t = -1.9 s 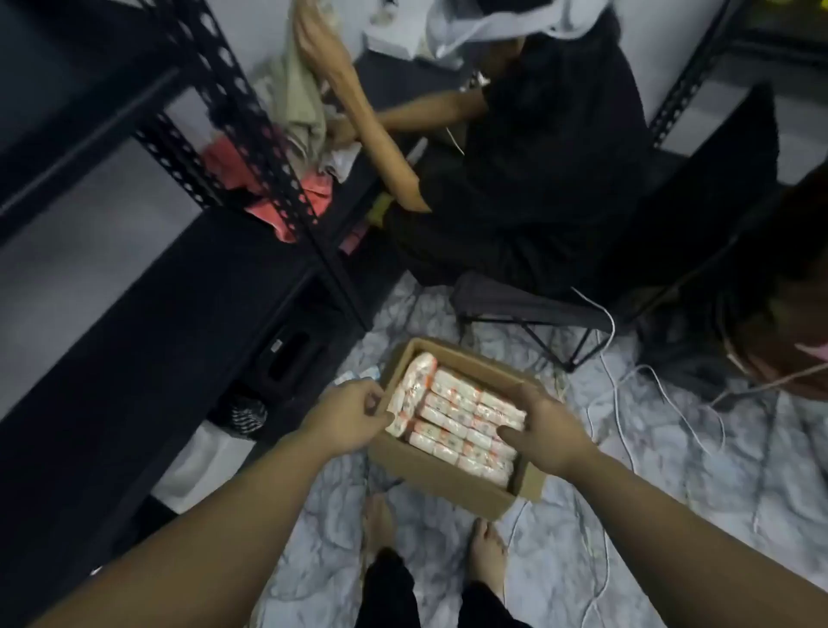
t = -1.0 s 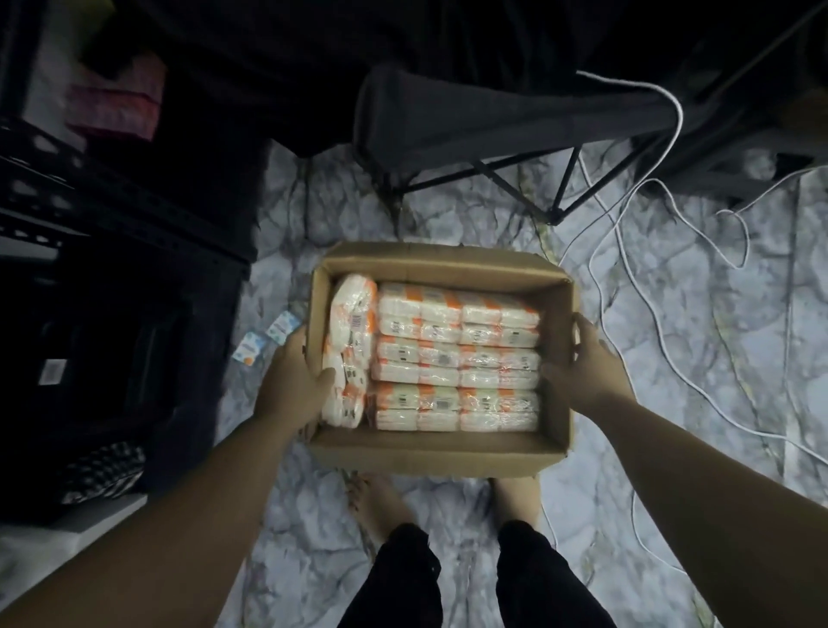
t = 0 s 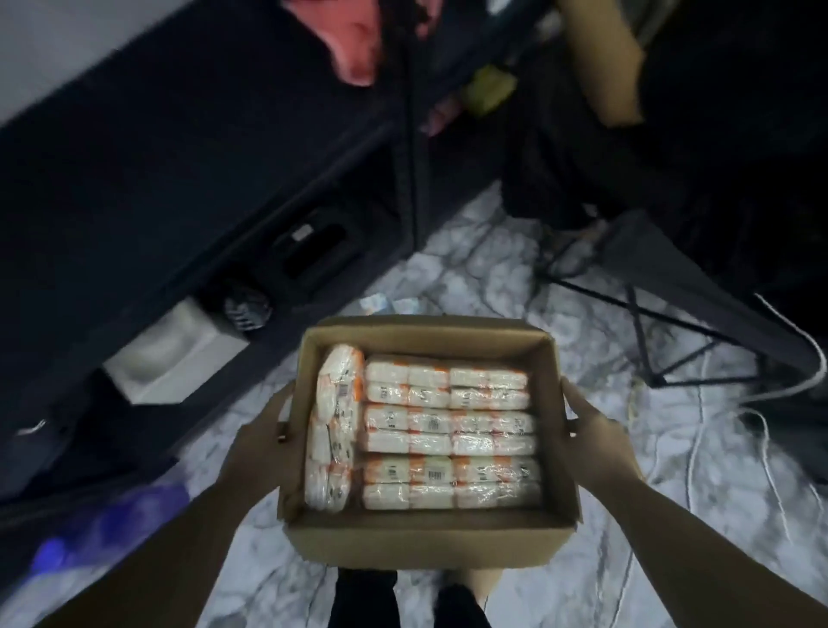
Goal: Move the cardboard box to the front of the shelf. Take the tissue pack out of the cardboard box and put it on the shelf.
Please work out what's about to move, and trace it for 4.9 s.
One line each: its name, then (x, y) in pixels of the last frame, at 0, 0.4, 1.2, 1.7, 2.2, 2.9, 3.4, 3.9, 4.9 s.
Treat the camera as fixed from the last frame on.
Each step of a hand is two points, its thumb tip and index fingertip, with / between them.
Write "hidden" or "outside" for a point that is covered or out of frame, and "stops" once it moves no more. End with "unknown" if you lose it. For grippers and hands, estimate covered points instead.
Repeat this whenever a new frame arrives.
open cardboard box: (430, 440) (290, 471) (224, 457) (209, 465) (209, 465) (209, 465) (209, 465) (209, 465) hidden
orange and white tissue pack: (334, 427) (334, 427) (334, 427) (334, 427) (256, 477) (212, 503) outside hidden hidden
orange and white tissue pack: (446, 385) (446, 385) (446, 385) (446, 385) (272, 403) (241, 421) (22, 357) hidden hidden
left hand: (303, 430)/(303, 383) (180, 513)/(157, 471) (161, 526)/(131, 508) (186, 507)/(158, 493) (200, 485)/(172, 492) (113, 520)/(121, 526) outside unknown
right hand: (561, 421)/(561, 373) (419, 390)/(408, 346) (327, 377)/(314, 352) (264, 401)/(272, 379) (242, 426)/(249, 387) (192, 438)/(215, 423) outside unknown

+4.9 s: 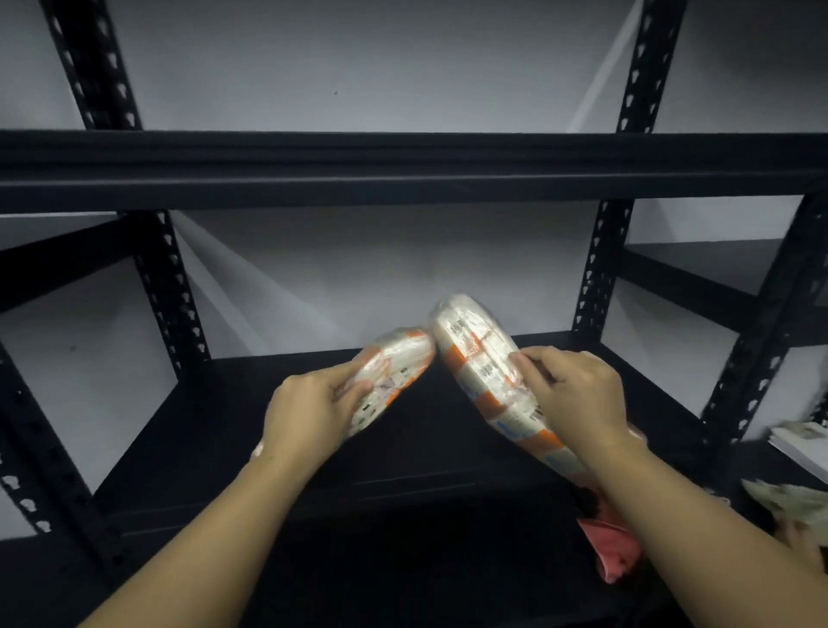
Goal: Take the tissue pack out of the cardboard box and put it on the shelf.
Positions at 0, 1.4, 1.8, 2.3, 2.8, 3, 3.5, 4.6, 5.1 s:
orange and white tissue pack: (356, 391) (317, 404) (302, 408) stops
orange and white tissue pack: (520, 395) (511, 383) (531, 402) (524, 404) (524, 405) (526, 403) (562, 403) (601, 383) (608, 370)
left hand: (364, 382)/(368, 351) (408, 394)/(394, 356) (465, 410)/(470, 363) (487, 434)/(515, 360) (492, 428)/(512, 372) (486, 418)/(499, 367) (497, 390)/(492, 367) (504, 402)/(480, 378) (507, 401)/(484, 378)
right hand: (521, 353)/(523, 357) (478, 404)/(491, 355) (503, 442)/(515, 392) (551, 446)/(541, 366) (547, 439)/(539, 381) (547, 437)/(547, 381) (569, 432)/(585, 381) (564, 382)/(580, 353) (569, 359)/(585, 334)

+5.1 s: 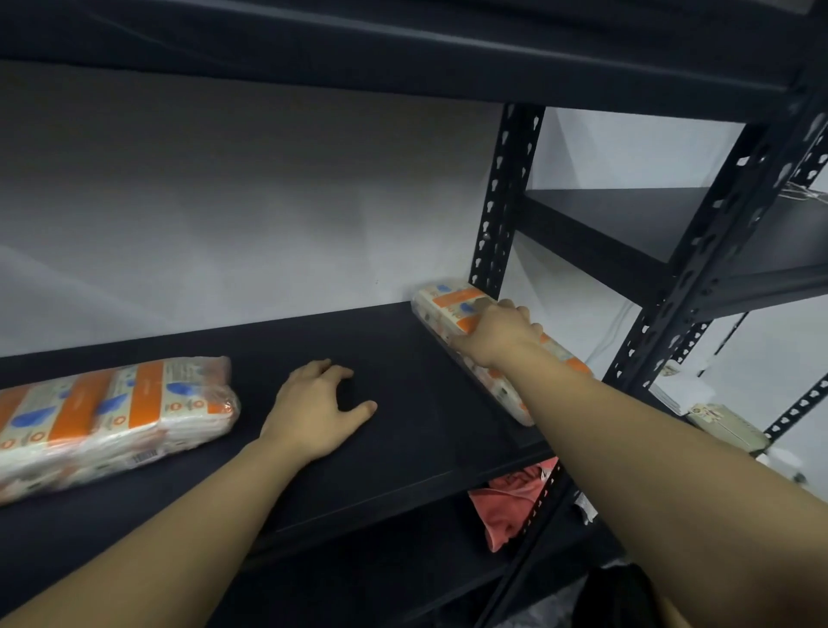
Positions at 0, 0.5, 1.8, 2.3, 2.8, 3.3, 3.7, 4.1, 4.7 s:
orange and white tissue pack: (97, 421) (97, 421) (97, 421) (97, 421) (97, 421) (97, 421) (97, 421) (97, 421) (126, 405)
left hand: (375, 401)/(351, 367) (488, 361)/(456, 322) (498, 382)/(466, 324) (499, 383)/(460, 326) (490, 391)/(450, 331) (486, 368)/(450, 324) (489, 372)/(452, 316) (403, 382)/(383, 329) (178, 456)/(149, 380)
right hand: (454, 337)/(475, 303) (498, 344)/(513, 321) (485, 335)/(509, 312) (483, 341)/(501, 321) (477, 352)/(502, 329) (486, 354)/(514, 318) (484, 353)/(496, 323) (424, 362)/(441, 332) (330, 439)/(363, 396)

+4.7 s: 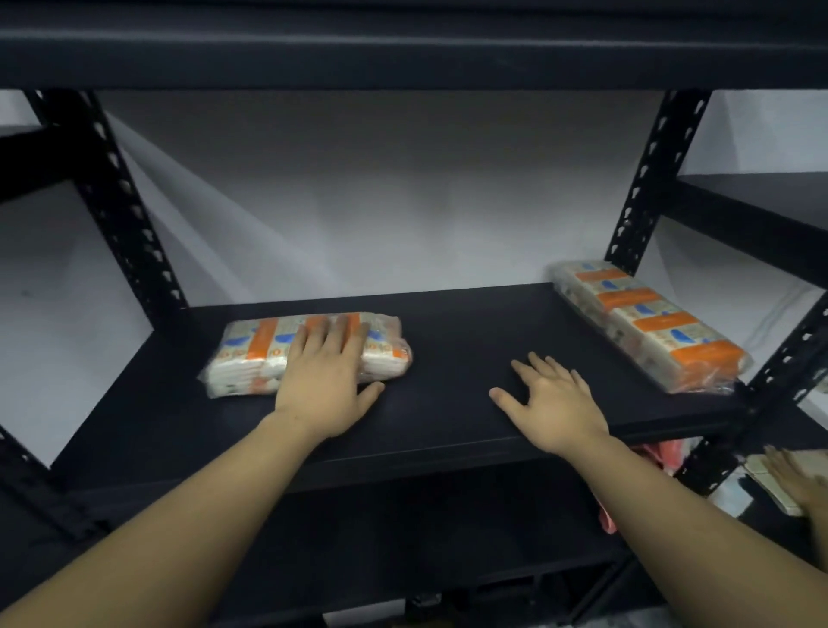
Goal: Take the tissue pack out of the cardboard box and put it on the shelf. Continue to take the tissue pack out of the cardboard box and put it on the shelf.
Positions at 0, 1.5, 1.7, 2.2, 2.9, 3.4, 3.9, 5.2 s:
orange and white tissue pack: hidden outside outside outside outside outside outside (629, 427)
orange and white tissue pack: hidden outside outside outside outside outside outside (519, 467)
left hand: (385, 379)/(364, 322) outside outside outside outside outside outside (401, 326)/(399, 333)
right hand: (494, 384)/(514, 356) outside outside outside outside outside outside (604, 381)/(622, 409)

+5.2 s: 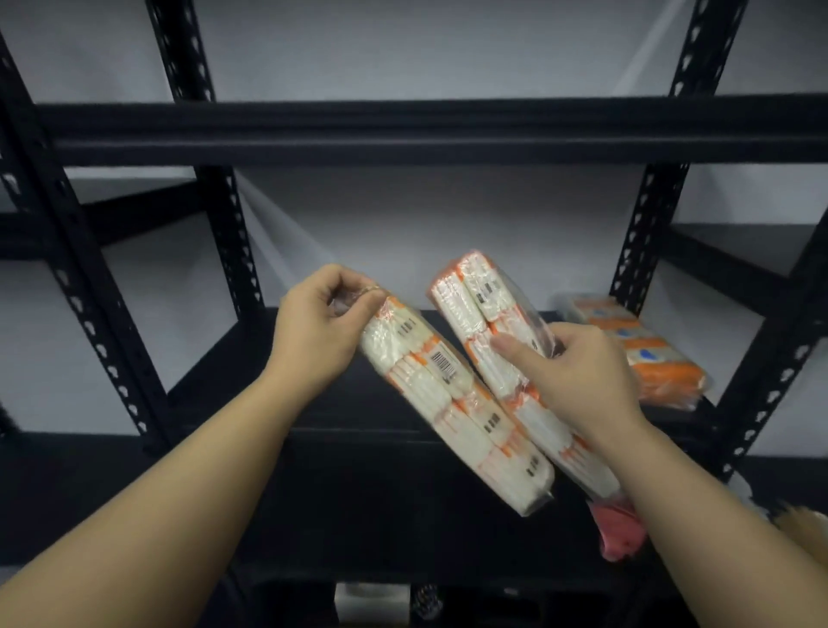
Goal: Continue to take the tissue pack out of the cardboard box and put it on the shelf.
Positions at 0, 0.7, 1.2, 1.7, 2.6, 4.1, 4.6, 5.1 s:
orange and white tissue pack: (524, 375) (431, 365) (469, 363) (463, 369) (463, 369) (505, 364) (503, 364) (498, 358)
orange and white tissue pack: (453, 399) (385, 428) (391, 431) (379, 425) (321, 381) (361, 349) stops
left hand: (379, 294)/(375, 296) (323, 357)/(323, 352) (322, 370)/(331, 355) (320, 371)/(328, 357) (291, 393)/(282, 350) (459, 361)/(465, 318) (449, 363)/(473, 323) (447, 351)/(468, 318)
right hand: (498, 336)/(520, 363) (384, 360)/(424, 363) (422, 361)/(457, 334) (340, 393)/(378, 355) (335, 408)/(341, 349) (514, 400)/(536, 346) (514, 400)/(537, 345) (528, 397)/(567, 362)

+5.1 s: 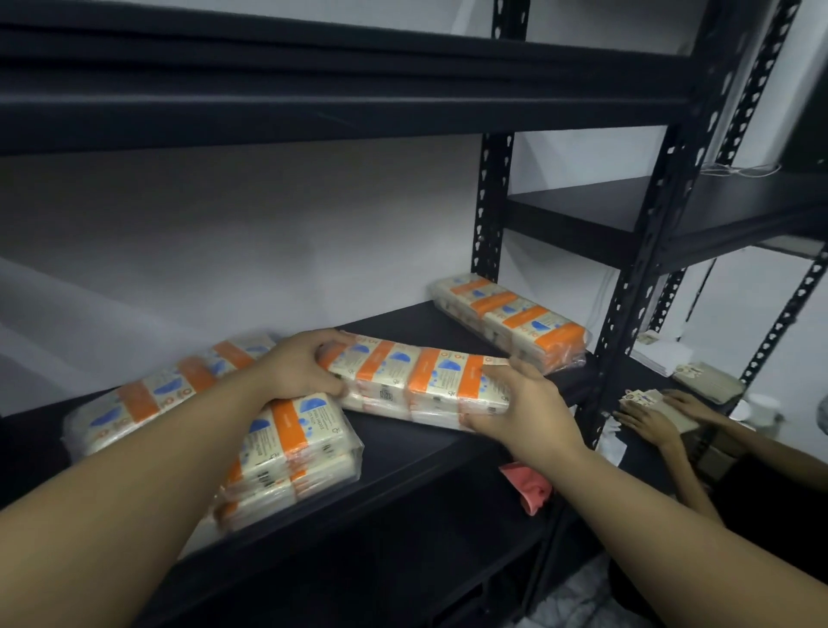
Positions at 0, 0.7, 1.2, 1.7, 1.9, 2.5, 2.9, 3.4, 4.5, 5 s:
orange and white tissue pack: (417, 382) (492, 286) (520, 274) (516, 284) stops
orange and white tissue pack: (246, 473) (246, 473) (246, 473) (246, 473) (246, 473) (246, 473) (215, 480) (263, 454) (386, 392) (382, 401)
left hand: (346, 390)/(357, 340) (420, 290)/(399, 251) (453, 271)/(444, 252) (455, 281)/(445, 261) (456, 281)/(447, 262) (404, 325)/(394, 318) (298, 422)/(295, 393) (335, 423)/(324, 379) (341, 450)/(347, 356) (336, 440)/(335, 373)
right hand: (464, 415)/(485, 361) (541, 323)/(562, 285) (556, 311)/(572, 281) (544, 324)/(563, 291) (543, 332)/(562, 292) (476, 382)/(477, 357) (403, 424)/(403, 410) (428, 398)/(425, 392) (419, 429)/(371, 341) (414, 427)/(390, 362)

